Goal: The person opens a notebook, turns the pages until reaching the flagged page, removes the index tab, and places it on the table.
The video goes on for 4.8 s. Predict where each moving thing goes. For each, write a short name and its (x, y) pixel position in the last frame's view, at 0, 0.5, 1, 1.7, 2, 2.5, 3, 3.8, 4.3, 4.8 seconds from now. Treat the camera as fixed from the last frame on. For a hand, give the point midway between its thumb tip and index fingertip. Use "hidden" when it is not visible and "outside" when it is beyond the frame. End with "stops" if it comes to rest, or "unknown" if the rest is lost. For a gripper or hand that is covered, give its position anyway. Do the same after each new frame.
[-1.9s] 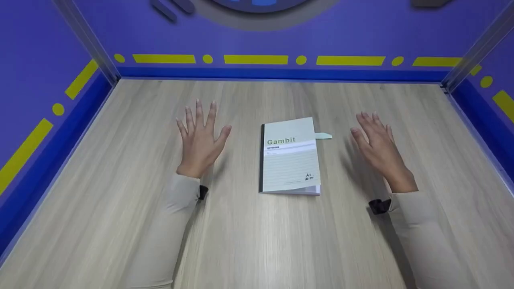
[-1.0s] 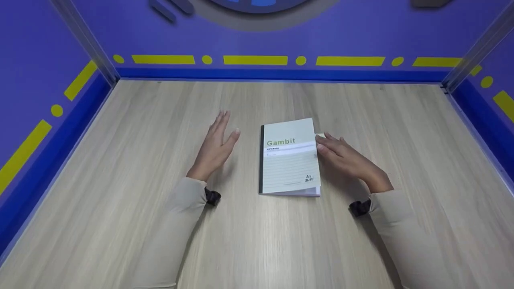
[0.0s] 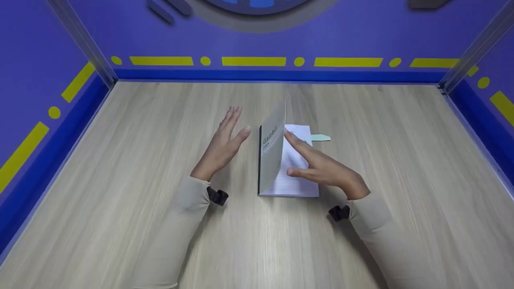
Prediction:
Gambit notebook: (284, 158) (281, 158) (270, 156) (261, 156) (259, 157) (259, 159) (263, 158) stops
left hand: (248, 120) (250, 117) (248, 129) (229, 140) (227, 150) (229, 165) unknown
right hand: (289, 154) (269, 167) unknown

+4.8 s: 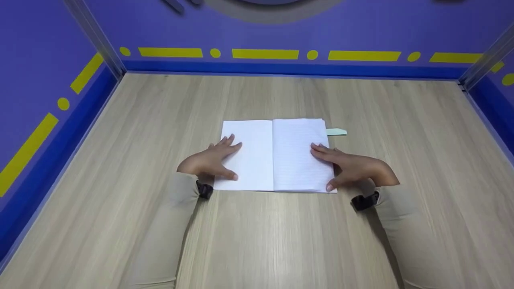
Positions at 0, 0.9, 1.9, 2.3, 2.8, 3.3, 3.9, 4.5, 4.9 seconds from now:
left hand: (243, 162) (248, 156) (312, 176) (316, 178) (315, 178) (311, 168) (302, 149) (290, 139) (280, 139)

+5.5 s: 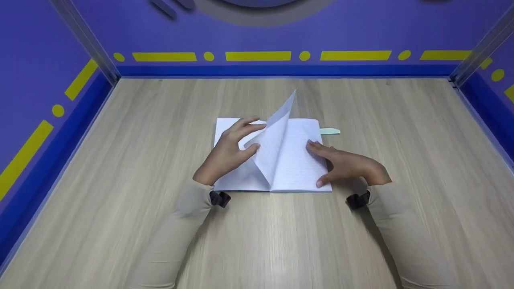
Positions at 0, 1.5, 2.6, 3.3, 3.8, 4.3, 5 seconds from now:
left hand: (264, 138) (243, 169) stops

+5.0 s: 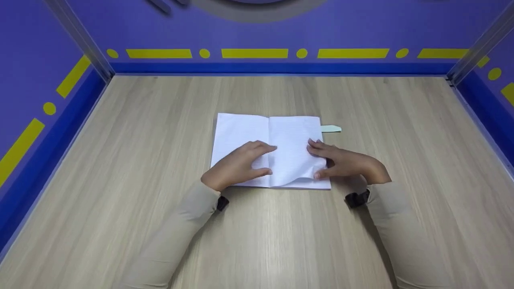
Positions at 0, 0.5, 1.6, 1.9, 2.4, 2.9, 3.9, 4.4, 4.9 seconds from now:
left hand: (277, 163) (305, 173) (306, 170) (302, 159) (286, 142) (265, 132) (250, 132) (251, 148) (243, 165)
right hand: (314, 164) (315, 164) (316, 158) (322, 149) (322, 149) unknown

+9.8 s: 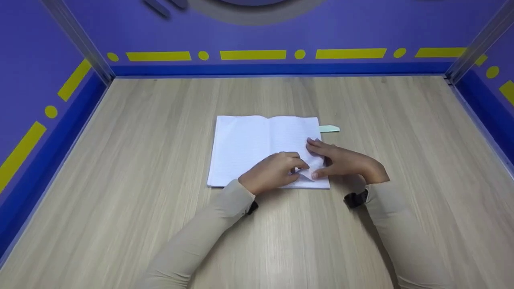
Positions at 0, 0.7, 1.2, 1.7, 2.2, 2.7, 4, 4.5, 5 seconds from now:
left hand: (306, 175) (291, 154) (268, 139) (250, 134) (241, 137) (240, 138) (244, 165) (238, 165) (238, 165)
right hand: (313, 162) (321, 142) (318, 145) (316, 150) (315, 152) unknown

